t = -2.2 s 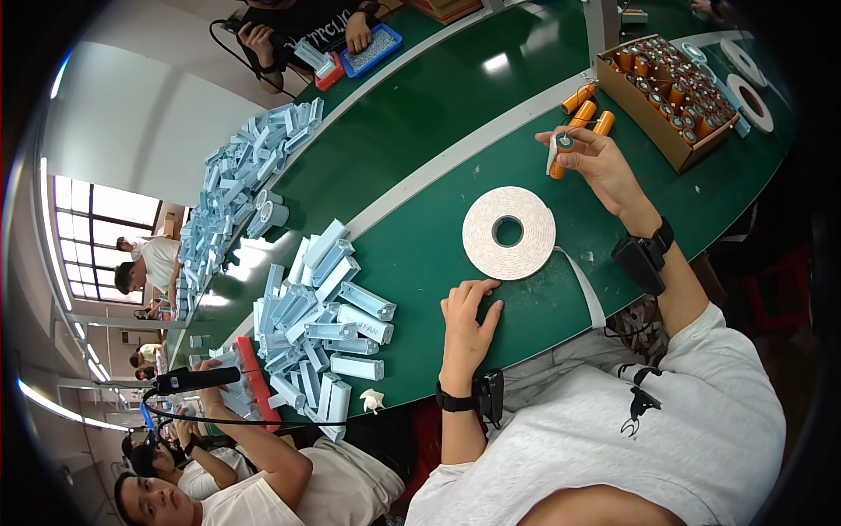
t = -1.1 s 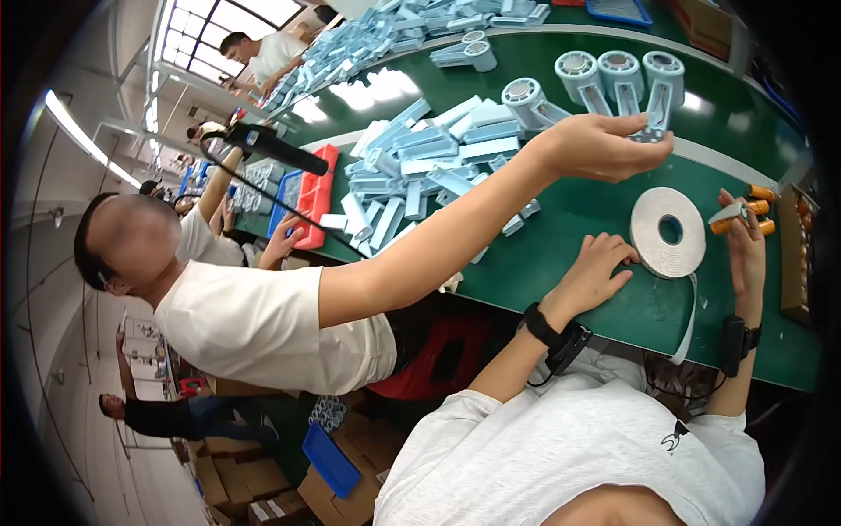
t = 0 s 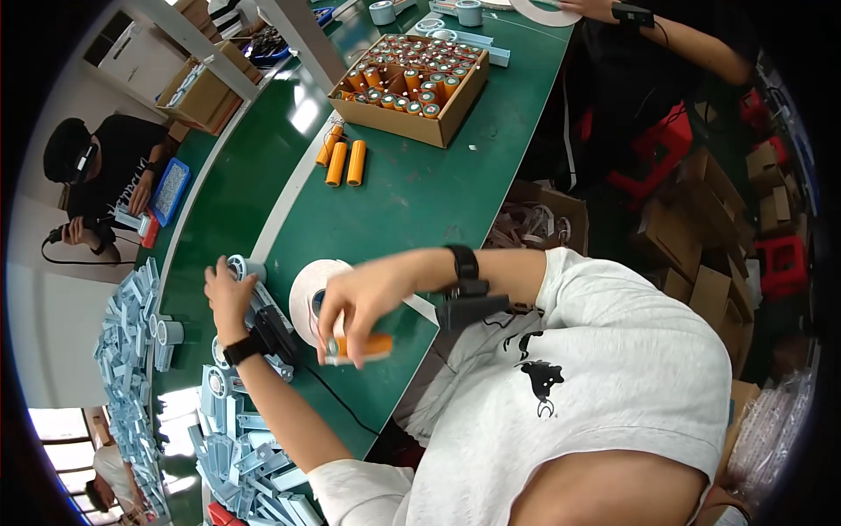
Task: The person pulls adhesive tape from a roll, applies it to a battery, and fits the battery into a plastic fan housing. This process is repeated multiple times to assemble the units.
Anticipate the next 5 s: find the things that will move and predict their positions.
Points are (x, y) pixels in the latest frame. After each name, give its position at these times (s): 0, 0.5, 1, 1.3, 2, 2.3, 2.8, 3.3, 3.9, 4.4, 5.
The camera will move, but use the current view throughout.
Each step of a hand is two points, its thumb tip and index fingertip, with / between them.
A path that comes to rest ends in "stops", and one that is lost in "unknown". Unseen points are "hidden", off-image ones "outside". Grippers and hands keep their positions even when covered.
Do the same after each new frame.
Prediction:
orange battery: (361, 346) (392, 297) (409, 344) (397, 366) (391, 373) (376, 377) hidden hidden hidden hidden (387, 361)
light blue fan housing: (250, 287) (359, 363) (380, 369) (356, 358) (365, 365) (360, 362) (367, 364) (365, 365) (349, 361) (351, 365) (378, 361)
left hand: (246, 276)/(221, 257) (327, 345)/(281, 345) (358, 379)/(358, 359) (362, 371)/(358, 358) (356, 365)/(355, 358) (354, 365)/(353, 357) (354, 363)/(352, 363) (349, 365)/(347, 364) (351, 369)/(348, 367) (349, 363)/(345, 369) (353, 356)/(345, 342)
right hand: (360, 359)/(340, 354) (385, 314)/(373, 298) (395, 357)/(374, 332) (388, 375)/(375, 358) (401, 375)/(395, 361) (384, 376)/(377, 362) (397, 364)/(392, 357) (380, 362)/(367, 359) (373, 363)/(360, 361) (384, 354)/(376, 351) (400, 357)/(399, 337)

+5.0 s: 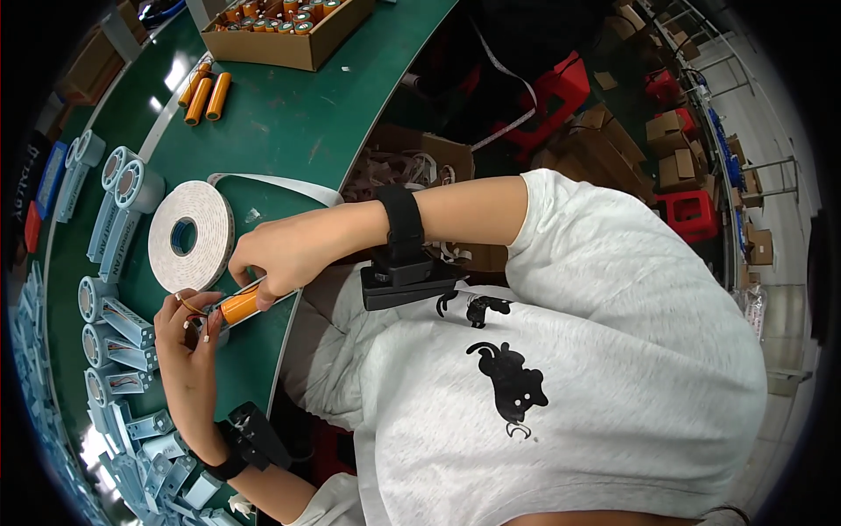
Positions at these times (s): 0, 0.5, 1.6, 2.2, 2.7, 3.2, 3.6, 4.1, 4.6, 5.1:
white adhesive tape roll: (189, 237) (189, 237) (189, 237) (189, 237) (189, 237) (189, 237) (189, 237) (173, 236) (112, 300) (156, 282)
orange battery: (242, 305) (267, 209) hidden hidden outside stops
orange battery: (218, 96) (218, 96) (218, 96) (218, 96) (218, 96) (218, 96) (218, 107) (263, 157) (269, 180) (174, 189)
light blue fan housing: (234, 310) (257, 230) (176, 165) (159, 31) outside stops
light blue fan housing: hidden hidden (114, 68) (124, 96) (62, 115) (211, 414) (186, 409) stops
light blue fan housing: hidden hidden (99, 70) (107, 98) hidden (198, 445) (177, 443) stops
left hand: (212, 316)/(203, 302) (229, 322)/(224, 297) (179, 319)/(174, 275) (125, 121)/(96, 115) (65, 161)/(45, 184) (243, 429)/(217, 462) (224, 310)/(161, 297) (227, 252)/(181, 241) (169, 284)/(114, 287) (215, 296)/(158, 276)
right hand: (267, 309)/(264, 286) (272, 319)/(265, 296) (219, 285)/(199, 264) (168, 65)/(173, 65) (243, 120)/(239, 110) (262, 156)/(250, 137) (208, 111)/(218, 107) (240, 188)/(231, 170) (265, 215)/(260, 207) (165, 212)/(166, 196)

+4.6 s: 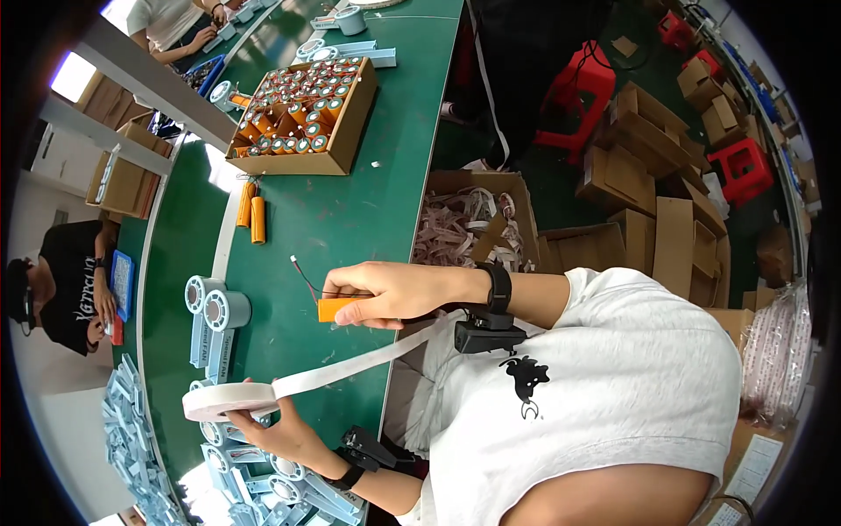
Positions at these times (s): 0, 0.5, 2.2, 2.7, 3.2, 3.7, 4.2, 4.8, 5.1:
white adhesive tape roll: (231, 402) (266, 383) (309, 320) (309, 320) (309, 320) (309, 320) (316, 318) (278, 386) (269, 412)
orange battery: (344, 310) (270, 339) (314, 404) (315, 416) (317, 425) (318, 433) (190, 238) (214, 218) (214, 218)
orange battery: (258, 220) (258, 220) (258, 220) (258, 220) (258, 220) (258, 220) (257, 215) (256, 210) (318, 346)
light blue fan housing: (313, 481) (313, 481) (340, 415) (317, 437) (318, 442) (301, 438) (180, 238) (205, 214) (205, 214)
left hand: (278, 383)/(230, 391) (318, 382)/(267, 379) (341, 422)/(313, 408) (335, 418)/(322, 419) (313, 410)/(306, 403) (267, 434)/(250, 429) (364, 340)/(318, 323) (332, 374)/(283, 385) (315, 390)/(266, 412)
right hand: (349, 334)/(342, 321) (267, 352)/(262, 334) (336, 394)/(309, 378) (362, 409)/(350, 410) (364, 402)/(356, 401) (335, 405)/(327, 399) (194, 219)/(200, 215) (257, 226)/(270, 208) (315, 359)/(314, 358)

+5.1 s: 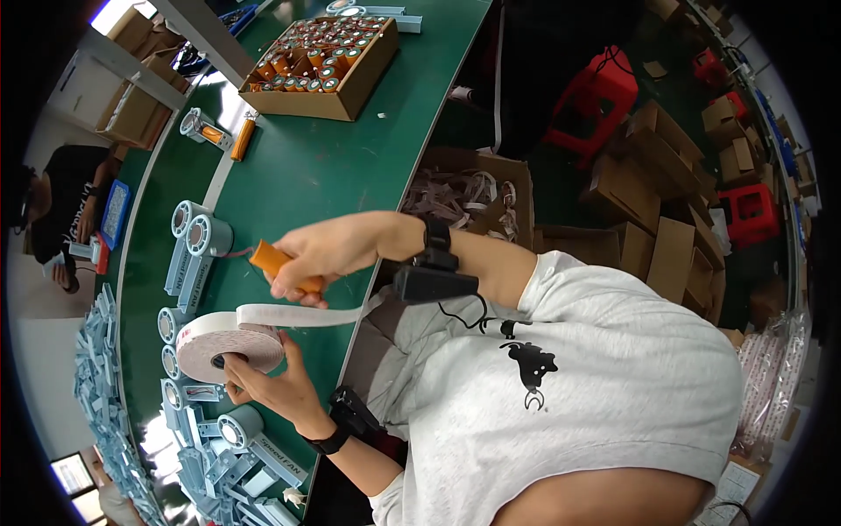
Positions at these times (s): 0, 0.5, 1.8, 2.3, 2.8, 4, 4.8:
white adhesive tape roll: (229, 348) (217, 348) (290, 263) stops
orange battery: (285, 268) (279, 235) (237, 165) (226, 314) (269, 377) hidden hidden
light blue fan housing: (258, 442) (258, 442) (258, 442) (296, 372) (271, 374) (260, 389) (262, 384)
left hand: (280, 333)/(226, 349) (262, 345)/(219, 349) (251, 333)/(222, 316) (282, 387)/(247, 372) (300, 380)/(287, 371) (266, 377)/(261, 371) (264, 375)/(259, 365)
right hand: (283, 293)/(283, 294) (274, 264)/(285, 268) (243, 155)/(237, 139) (270, 314)/(242, 285) (312, 373)/(283, 368) (313, 365)/(302, 355) (304, 368)/(301, 361)

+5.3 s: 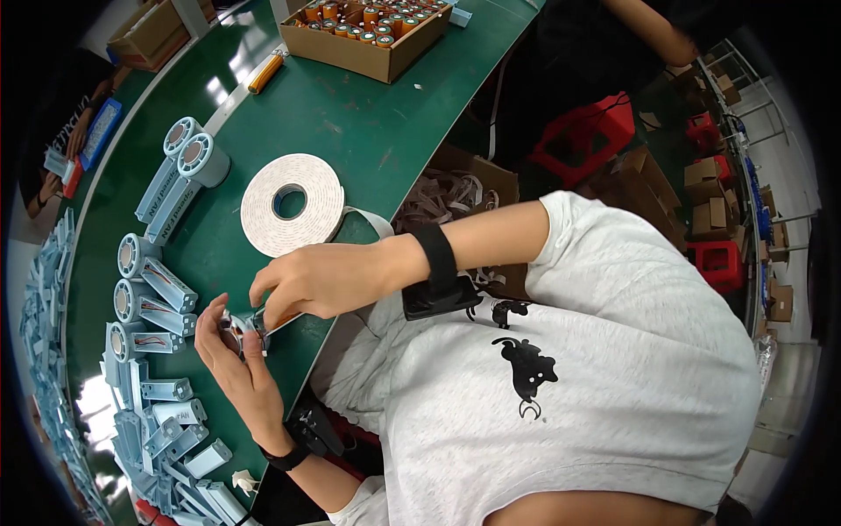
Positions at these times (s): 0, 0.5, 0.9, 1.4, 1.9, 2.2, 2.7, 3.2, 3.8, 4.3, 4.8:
white adhesive tape roll: (292, 205) (292, 205) (292, 205) (276, 226) (167, 261) (138, 311) (217, 284) (217, 279) (219, 263) (227, 331) (248, 355)
orange battery: hidden (253, 270) (174, 74) (242, 32) (242, 32) (242, 32) (242, 32) hidden hidden hidden hidden
orange battery: (265, 74) (265, 74) (268, 70) (272, 66) (348, 188) (343, 210) (328, 174) (311, 189) (301, 163) (146, 187) (298, 167)
light blue fan housing: (256, 329) (225, 288) (163, 76) (227, 35) stops
light blue fan housing: (188, 183) (188, 183) (188, 183) (188, 183) (188, 183) (188, 183) (188, 183) (188, 183) (188, 183) (189, 177) (244, 214)
left hand: (239, 333)/(222, 311) (207, 325)/(172, 279) (301, 271)/(257, 219) (316, 267)/(278, 225) (231, 256)/(174, 258) (190, 286)/(139, 291) (273, 305)/(225, 289) (270, 302)/(222, 286) (270, 265)/(229, 277) (277, 338)/(231, 344) (203, 256)/(183, 194)
right hand: (286, 322)/(262, 319) (274, 289)/(243, 295) (172, 84)/(172, 92) (276, 96)/(272, 84) (299, 247)/(298, 242) (300, 234)/(292, 242) (273, 176)/(274, 211) (275, 234)/(268, 230) (252, 174)/(249, 180) (145, 206)/(149, 199) (272, 231)/(273, 229)

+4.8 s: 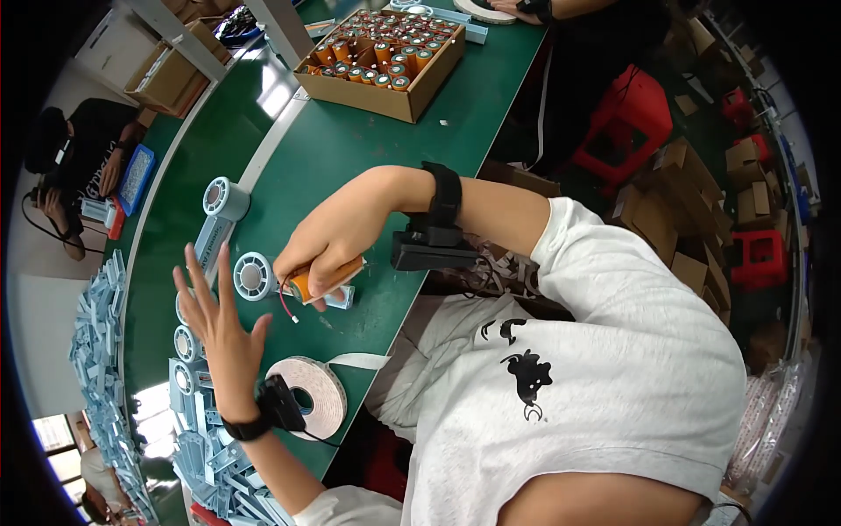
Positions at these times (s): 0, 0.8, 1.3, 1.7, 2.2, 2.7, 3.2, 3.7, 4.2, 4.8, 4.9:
white adhesive tape roll: (305, 397) (305, 397) (305, 397) (305, 397) (305, 397) (305, 397) (305, 397) (302, 395) (262, 365) (217, 290) (188, 322)
orange battery: (326, 277) (306, 254) (319, 265) (322, 265) (237, 143) (227, 128) (210, 100) stops
light blue fan housing: (289, 283) (311, 271) (301, 276) (306, 273) (217, 160) (176, 185) (200, 122) stops
bunch of orange batteries: hidden hidden hidden hidden hidden (370, 58) (362, 55) (328, 171) (338, 166) stops
orange battery: hidden hidden hidden hidden hidden hidden hidden hidden (360, 157) (325, 267) (320, 279)
left hand: (258, 313)/(229, 265) (290, 295)/(285, 282) (270, 272)/(266, 267) (281, 289)/(267, 253) (186, 202)/(175, 159) (168, 212)/(154, 192) (234, 468)/(207, 436) (341, 387)/(287, 385) (306, 368)/(266, 368) (265, 290)/(216, 286) (237, 294)/(187, 296)
right hand: (317, 303)/(318, 295) (302, 261)/(284, 245) (316, 262)/(315, 256) (311, 273)/(295, 273) (294, 140)/(286, 124) (312, 97)/(344, 79) (327, 49)/(351, 52) (266, 169)/(291, 160) (338, 158)/(351, 151) (308, 301)/(319, 292) (309, 306)/(322, 301)

